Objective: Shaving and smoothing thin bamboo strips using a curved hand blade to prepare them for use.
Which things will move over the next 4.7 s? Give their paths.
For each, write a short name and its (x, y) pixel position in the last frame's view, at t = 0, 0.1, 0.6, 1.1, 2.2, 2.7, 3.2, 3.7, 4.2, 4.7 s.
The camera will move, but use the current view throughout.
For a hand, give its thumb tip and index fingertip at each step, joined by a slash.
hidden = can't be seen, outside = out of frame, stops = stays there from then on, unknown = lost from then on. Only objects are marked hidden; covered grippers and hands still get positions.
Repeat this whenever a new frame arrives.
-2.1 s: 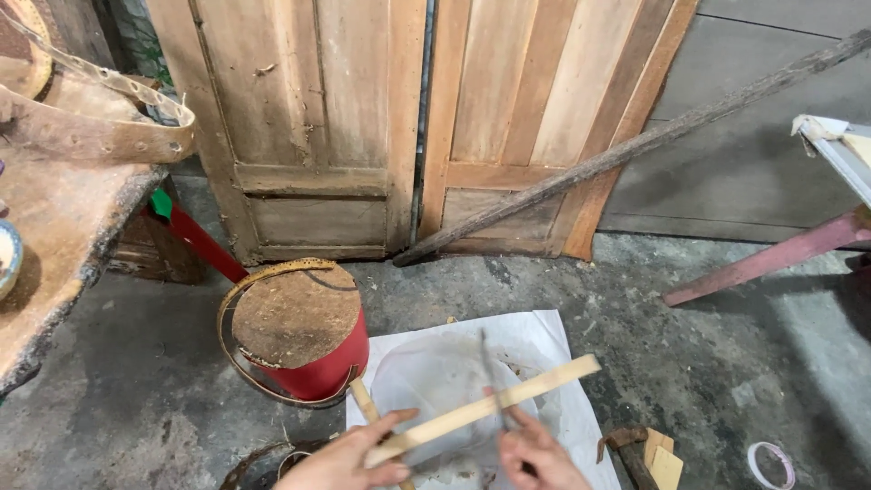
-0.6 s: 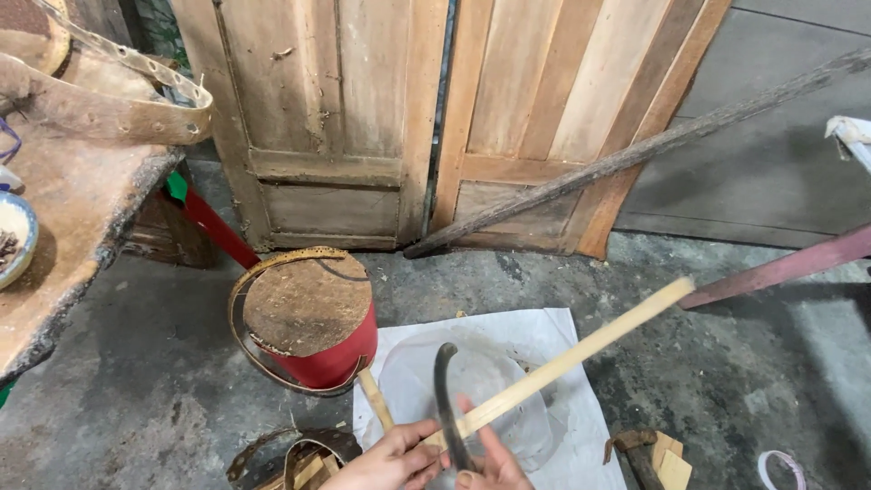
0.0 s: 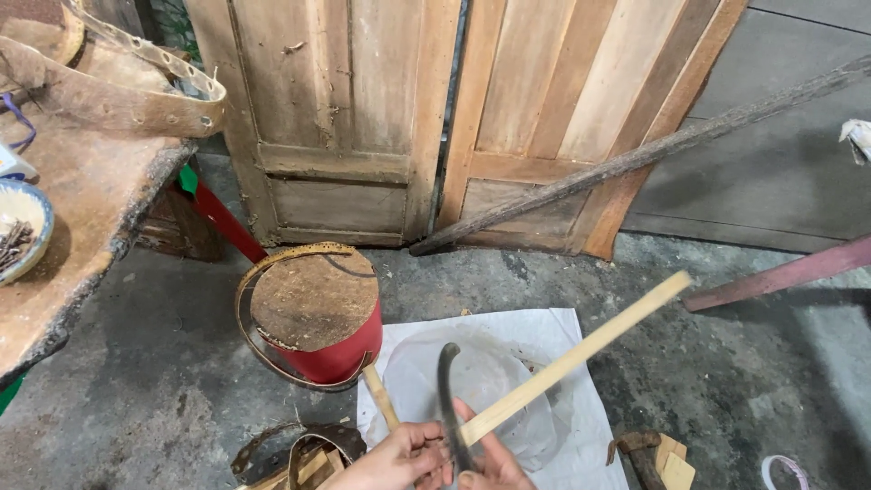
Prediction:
flat pale bamboo strip: (558, 369) (565, 380) (549, 382) (575, 374) (560, 376) (536, 395) (535, 399) (500, 413) (470, 432) (463, 432)
dark curved hand blade: (449, 408) (444, 412) (476, 396) (453, 406) (494, 396) (512, 392) (514, 391) (517, 389) (484, 393) (488, 395)
left hand: (450, 448)/(464, 447) (448, 444)/(464, 443) (439, 450)/(456, 451) (448, 448)/(466, 450) (453, 454)/(472, 443) (428, 476)/(443, 478) (454, 453)/(472, 445) (437, 471)/(441, 465) (445, 452)/(465, 448) (454, 454)/(461, 443)
right hand: (465, 468)/(463, 409) (458, 473)/(462, 402) (480, 457)/(491, 388) (466, 471)/(471, 403) unknown

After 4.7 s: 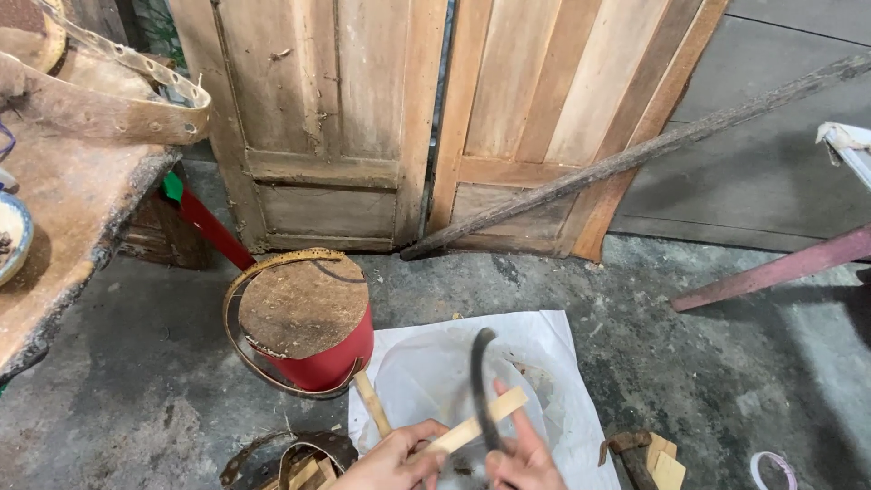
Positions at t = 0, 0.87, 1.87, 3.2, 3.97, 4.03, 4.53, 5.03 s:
flat pale bamboo strip: (456, 437) (452, 414) (516, 412) (504, 424) (465, 429) (459, 441) (451, 449) (329, 455)
dark curved hand blade: (480, 399) hidden (425, 424) hidden (483, 404) (479, 405) (451, 412) (558, 392)
left hand: (447, 459)/(454, 448) (429, 433)/(439, 412) (434, 462)/(443, 463) (445, 472)/(455, 456) (433, 463)/(459, 429) (431, 465)/(462, 434) (435, 462)/(447, 468) (407, 446)/(414, 428)
right hand: (486, 460)/(499, 388) (523, 454)/(494, 399) (443, 467)/(457, 411) unknown

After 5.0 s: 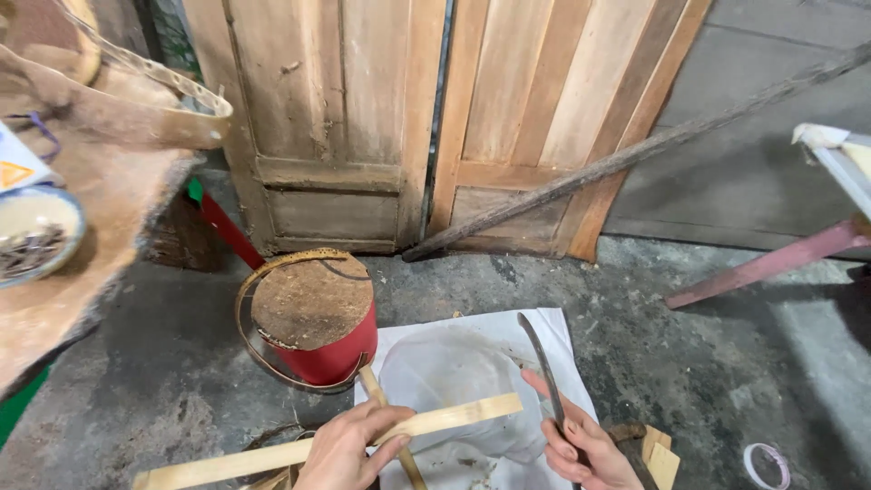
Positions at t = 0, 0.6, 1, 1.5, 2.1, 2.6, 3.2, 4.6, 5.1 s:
flat pale bamboo strip: (333, 444) outside outside (369, 480) (396, 418) (349, 463) (423, 462) (357, 470) (363, 467)
dark curved hand blade: (551, 384) outside outside outside outside (511, 467) (501, 448) (475, 419) (435, 441)
left hand: (407, 435)/(414, 418) outside outside (433, 487)/(429, 443) (403, 437)/(425, 403) (433, 471)/(435, 449) (445, 455)/(440, 467) (386, 456)/(395, 455) (396, 457)/(412, 451)
right hand: (566, 420)/(532, 377) outside/(583, 454) outside/(535, 468) (526, 483)/(511, 415) (463, 482)/(462, 429) (513, 454)/(506, 452) (504, 471)/(497, 435) (468, 433)/(468, 375) (432, 464)/(440, 399)

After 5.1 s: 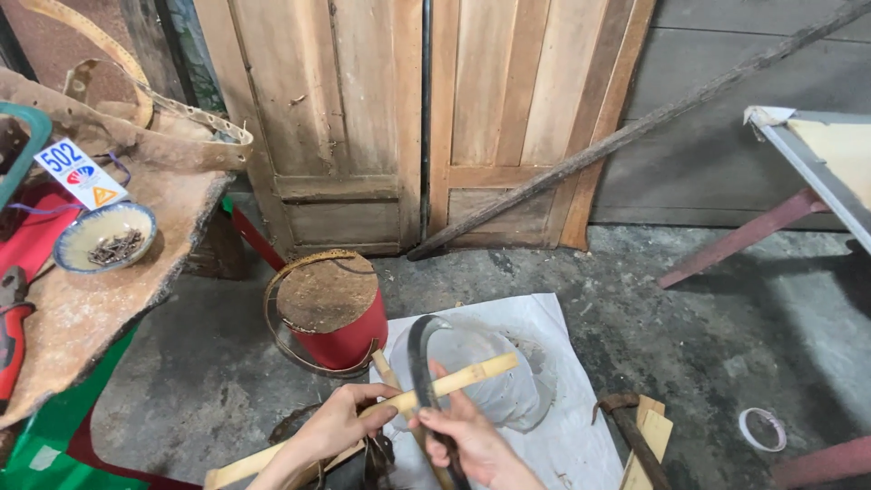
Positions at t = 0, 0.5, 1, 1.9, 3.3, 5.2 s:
flat pale bamboo strip: (365, 418) (351, 407) (412, 407) (467, 389) (466, 373) (404, 427)
dark curved hand blade: (427, 399) (499, 382) (491, 408) (430, 410) (448, 394) (467, 395)
left hand: (392, 409)/(406, 405) (380, 390)/(389, 381) (395, 443)/(409, 398) (404, 409)/(407, 409) (471, 446)/(484, 452) (440, 389)/(447, 398)
right hand: (423, 415)/(432, 366) (491, 378)/(476, 375) (483, 392)/(469, 360) (435, 436)/(433, 405) (455, 433)/(455, 381) (484, 421)/(452, 393)

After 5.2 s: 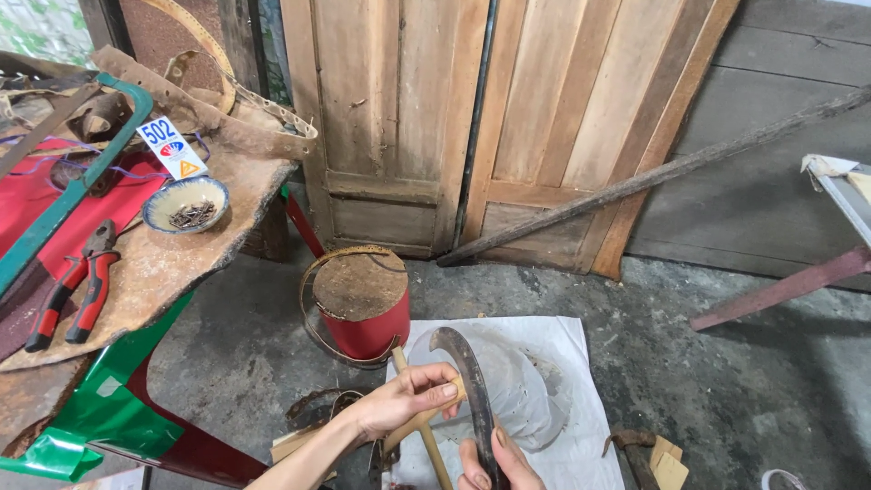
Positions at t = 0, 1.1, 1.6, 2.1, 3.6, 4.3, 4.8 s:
flat pale bamboo strip: (415, 421) (427, 415) (432, 417) (426, 430) (433, 409) stops
left hand: (455, 390)/(459, 401) (466, 395)/(471, 402) (467, 397)/(473, 405) (470, 400)/(477, 407) (458, 399)/(462, 407) (458, 399)/(462, 408) (461, 402)/(468, 410)

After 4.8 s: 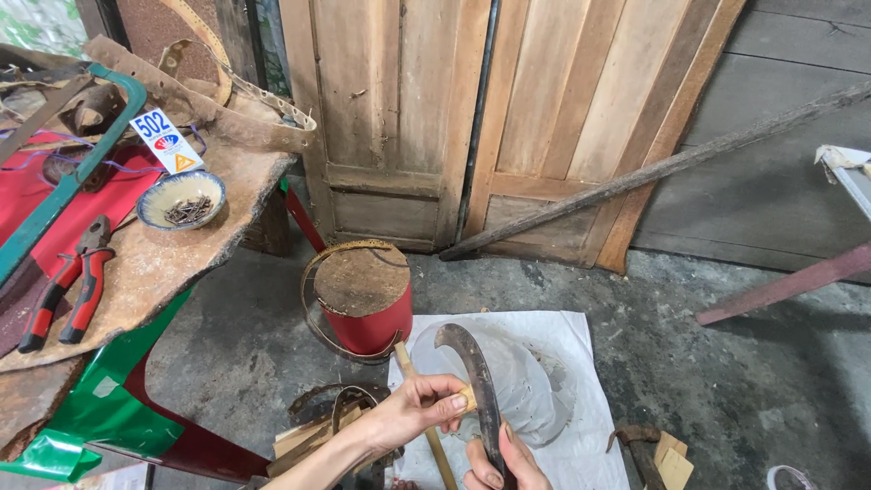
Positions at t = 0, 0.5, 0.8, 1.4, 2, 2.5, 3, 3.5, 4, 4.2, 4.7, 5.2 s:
flat pale bamboo strip: (435, 415) (430, 432) (437, 420) (421, 427) (429, 418) (435, 431) (429, 431) (431, 419) (431, 419) (431, 420) (430, 437) (422, 436)
left hand: (466, 402)/(472, 410) (453, 397)/(462, 408) (447, 396)/(457, 405) (458, 393)/(459, 405) (458, 393)/(460, 408) (461, 394)/(461, 411) stops

